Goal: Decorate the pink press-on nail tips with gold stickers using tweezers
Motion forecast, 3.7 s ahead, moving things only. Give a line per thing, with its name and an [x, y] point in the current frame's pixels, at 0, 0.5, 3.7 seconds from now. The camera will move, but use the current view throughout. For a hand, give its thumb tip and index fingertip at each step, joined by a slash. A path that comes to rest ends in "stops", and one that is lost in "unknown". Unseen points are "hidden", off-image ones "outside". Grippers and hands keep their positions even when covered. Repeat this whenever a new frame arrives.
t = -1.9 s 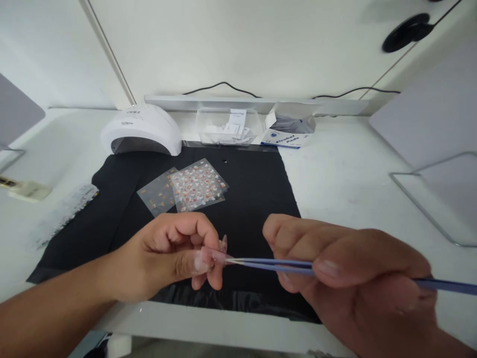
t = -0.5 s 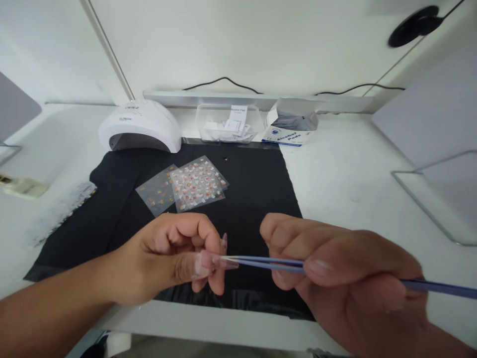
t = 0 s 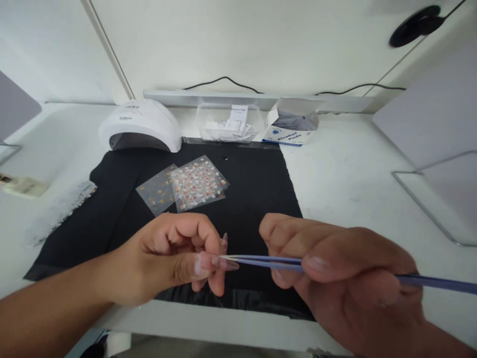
pink press-on nail tip: [224, 263] [224, 266] [217, 233]
left hand: [218, 259]/[211, 275] [216, 264]/[209, 278] [211, 235]/[224, 247]

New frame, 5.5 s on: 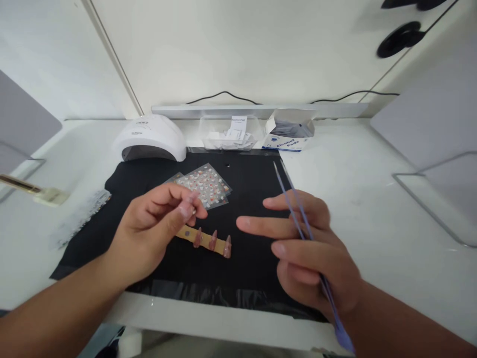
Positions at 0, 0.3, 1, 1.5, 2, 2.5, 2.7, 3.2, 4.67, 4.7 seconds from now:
purple tweezers: [311, 254] [297, 229] [283, 217] [273, 209] [273, 210] [271, 209] [272, 208] [277, 208] [296, 196] [296, 196]
pink press-on nail tip: [192, 202] [175, 206] [187, 227] stops
left hand: [196, 203]/[199, 208] [178, 200]/[178, 204] [186, 225]/[187, 235] [182, 226]/[189, 233] [179, 227]/[186, 235] [181, 228]/[186, 235] [178, 230]/[186, 226] [172, 224]/[185, 219] [170, 199]/[169, 173] [171, 201]/[170, 173]
right hand: [295, 253]/[265, 252] [279, 238]/[259, 230] [270, 223]/[251, 216] [265, 213]/[246, 207] [261, 212]/[247, 208] [259, 210]/[245, 208] [261, 208]/[245, 207] [261, 209]/[245, 207] [287, 189]/[262, 171] [287, 188]/[262, 170]

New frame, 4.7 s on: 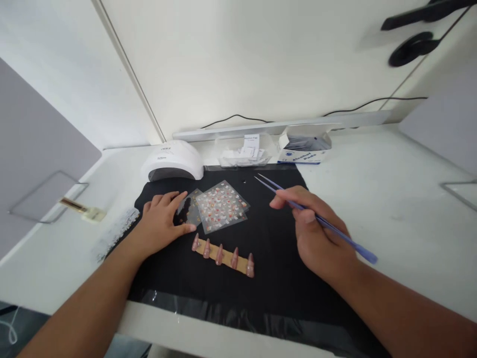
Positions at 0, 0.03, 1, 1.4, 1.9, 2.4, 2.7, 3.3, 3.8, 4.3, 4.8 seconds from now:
purple tweezers: [313, 216] [313, 215] [316, 217] hidden hidden [407, 273] [383, 275] [440, 271] [415, 276] [427, 286] [425, 296]
clear sheet of gold stickers: [191, 208] [191, 208] [215, 205] [240, 202] [308, 244] [291, 266] [274, 254] [277, 198] [279, 250] [270, 230] [271, 248]

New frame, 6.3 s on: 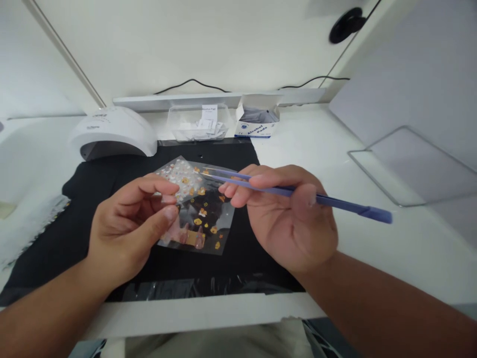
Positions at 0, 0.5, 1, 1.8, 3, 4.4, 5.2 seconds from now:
purple tweezers: [294, 194] [295, 194] [295, 192] [291, 190] hidden [275, 242] [266, 224]
clear sheet of gold stickers: [200, 209] [201, 209] [200, 205] [199, 207] [199, 218] stops
left hand: [180, 206]/[176, 191] [182, 207]/[178, 193] [180, 208]/[177, 194] [186, 212]/[178, 186] [192, 220]/[196, 191] [191, 231]/[207, 218] [191, 235]/[205, 230]
right hand: [317, 176]/[253, 186] [313, 174]/[254, 183] [309, 174]/[249, 182] [307, 178]/[247, 182] unknown

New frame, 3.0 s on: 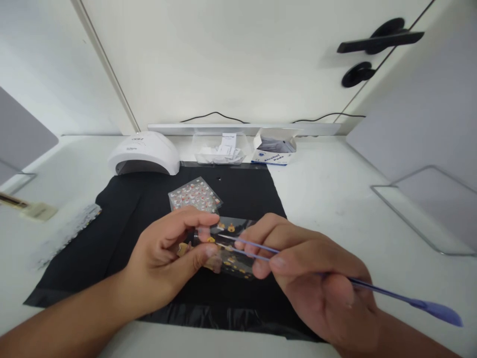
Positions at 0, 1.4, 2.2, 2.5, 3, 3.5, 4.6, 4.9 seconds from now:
purple tweezers: [332, 276] [302, 282] [296, 265] [294, 265] [292, 260] [304, 248] [293, 227] [304, 233]
clear sheet of gold stickers: [227, 249] [227, 250] [227, 251] [227, 252] [227, 253] [224, 269] stops
left hand: [213, 246]/[223, 221] [213, 258]/[232, 248] [215, 263]/[230, 260] [212, 261]/[229, 259] [215, 261]/[223, 255] [216, 261]/[227, 243] [214, 253]/[217, 232] [217, 257]/[219, 234]
right hand: [355, 292]/[268, 278] [339, 310]/[267, 288] [342, 271]/[266, 286] [329, 265]/[262, 285] [327, 259]/[266, 270] [326, 230]/[280, 244] [305, 201]/[277, 223] [320, 214]/[278, 232]

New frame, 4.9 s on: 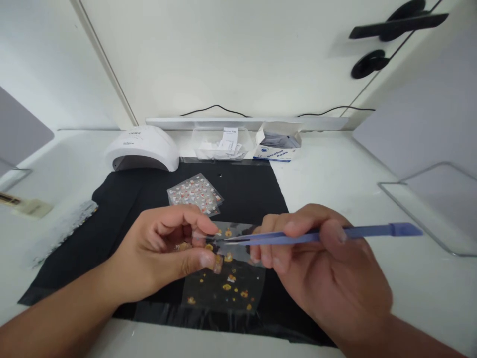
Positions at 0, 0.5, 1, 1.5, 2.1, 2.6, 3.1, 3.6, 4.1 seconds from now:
purple tweezers: [320, 236] [330, 261] [326, 258] [325, 258] [325, 257] [329, 265] stops
clear sheet of gold stickers: [225, 274] [229, 266] [228, 267] [228, 268] [227, 268] [235, 255] [235, 264] [232, 269] [226, 275]
left hand: [218, 259]/[222, 234] [217, 260]/[225, 249] [218, 262]/[229, 252] [218, 264]/[226, 254] [216, 262]/[226, 252] [214, 253]/[227, 236] [218, 260]/[227, 249] [220, 261]/[228, 248] [218, 261]/[227, 242]
right hand: [338, 214]/[290, 234] [354, 255]/[289, 261] [350, 255]/[287, 258] [342, 252]/[284, 254] [342, 245]/[287, 256] [368, 274]/[296, 273] [378, 272]/[292, 275] [367, 266]/[293, 276] [347, 262]/[293, 266]

